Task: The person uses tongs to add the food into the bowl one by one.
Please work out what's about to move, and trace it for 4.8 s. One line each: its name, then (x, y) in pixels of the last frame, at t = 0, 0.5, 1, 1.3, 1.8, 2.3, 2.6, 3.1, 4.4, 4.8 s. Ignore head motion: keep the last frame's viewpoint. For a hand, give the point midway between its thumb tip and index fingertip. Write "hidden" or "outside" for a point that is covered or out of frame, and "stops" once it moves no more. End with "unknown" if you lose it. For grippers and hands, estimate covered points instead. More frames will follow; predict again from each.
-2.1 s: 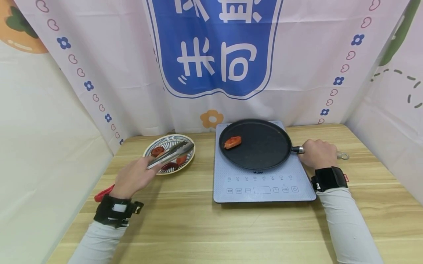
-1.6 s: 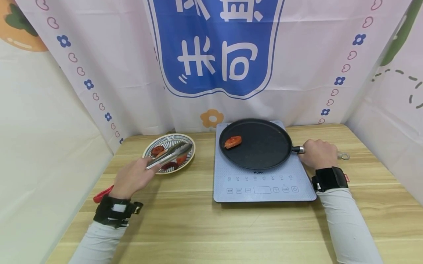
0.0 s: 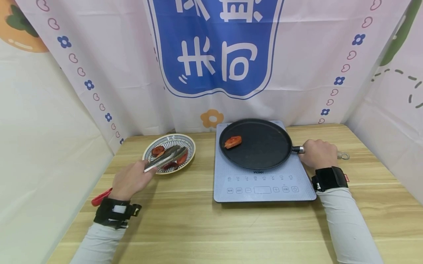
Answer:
left hand: (148, 168) (149, 169) (150, 173) (149, 174) (151, 176) (152, 178) (153, 179) (154, 176) (155, 174) (153, 173)

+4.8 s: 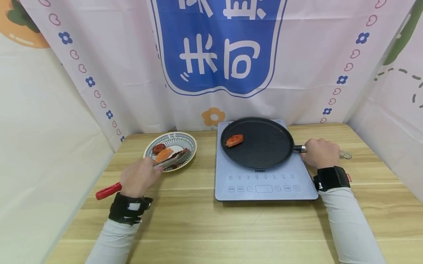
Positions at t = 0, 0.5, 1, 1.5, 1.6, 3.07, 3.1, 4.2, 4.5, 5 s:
metal tongs with red handle: (150, 169) (148, 167) (148, 166) (148, 165) (148, 165) (148, 164) (148, 164) (148, 162) stops
orange-red chicken wing: (182, 154) (182, 153) (181, 152) (182, 151) (182, 151) (183, 147) (183, 147) (183, 144) stops
left hand: (154, 171) (154, 169) (154, 169) (153, 168) (153, 168) (153, 165) (154, 165) (154, 161) stops

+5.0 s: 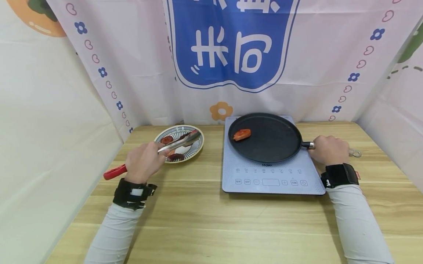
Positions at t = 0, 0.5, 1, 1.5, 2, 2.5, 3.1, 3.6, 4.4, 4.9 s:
metal tongs with red handle: (157, 152) (158, 151) (158, 152) (159, 151) (162, 152) (163, 153) (165, 153) (166, 154) (169, 154) (171, 154)
orange-red chicken wing: (192, 136) (193, 136) (193, 136) (194, 136) (197, 137) (198, 137) (200, 138) (202, 139) (205, 139) (208, 140)
left hand: (162, 151) (163, 150) (164, 151) (166, 150) (167, 149) (169, 150) (170, 150) (172, 150) (175, 151) (177, 152)

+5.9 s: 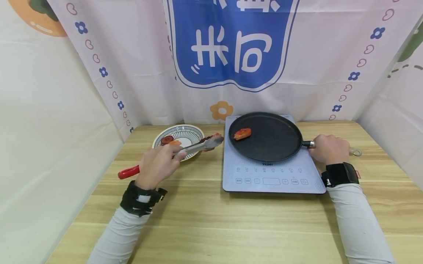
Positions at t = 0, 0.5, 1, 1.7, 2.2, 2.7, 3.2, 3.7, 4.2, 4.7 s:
metal tongs with red handle: (174, 154) (177, 155) (178, 154) (183, 154) (187, 153) (190, 151) (195, 150) (201, 149) (207, 148) (213, 147)
orange-red chicken wing: (211, 142) (214, 142) (216, 143) (221, 142) (224, 142) (227, 141) (231, 140) (237, 139) (243, 139) (248, 140)
left hand: (179, 156) (181, 157) (183, 157) (187, 157) (191, 156) (194, 155) (198, 154) (204, 151) (211, 149) (216, 150)

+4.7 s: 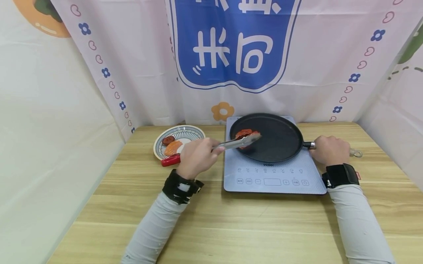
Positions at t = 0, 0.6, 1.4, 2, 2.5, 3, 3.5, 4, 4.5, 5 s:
left hand: (218, 150) (221, 152) (221, 154) (222, 153) (222, 151) (222, 150) (220, 150) (219, 149) (218, 147) (215, 140)

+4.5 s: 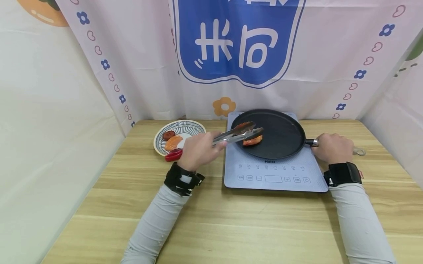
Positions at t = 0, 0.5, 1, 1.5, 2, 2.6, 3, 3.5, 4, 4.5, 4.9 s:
metal tongs with red handle: (215, 141) (210, 138) (203, 134) (191, 133) (181, 132) (175, 133) (168, 134) (160, 133) (150, 135) (144, 137) (141, 138)
left hand: (219, 143) (216, 136) (209, 131) (199, 128) (189, 128) (182, 129) (175, 129) (169, 129) (158, 132) (151, 134) (147, 136)

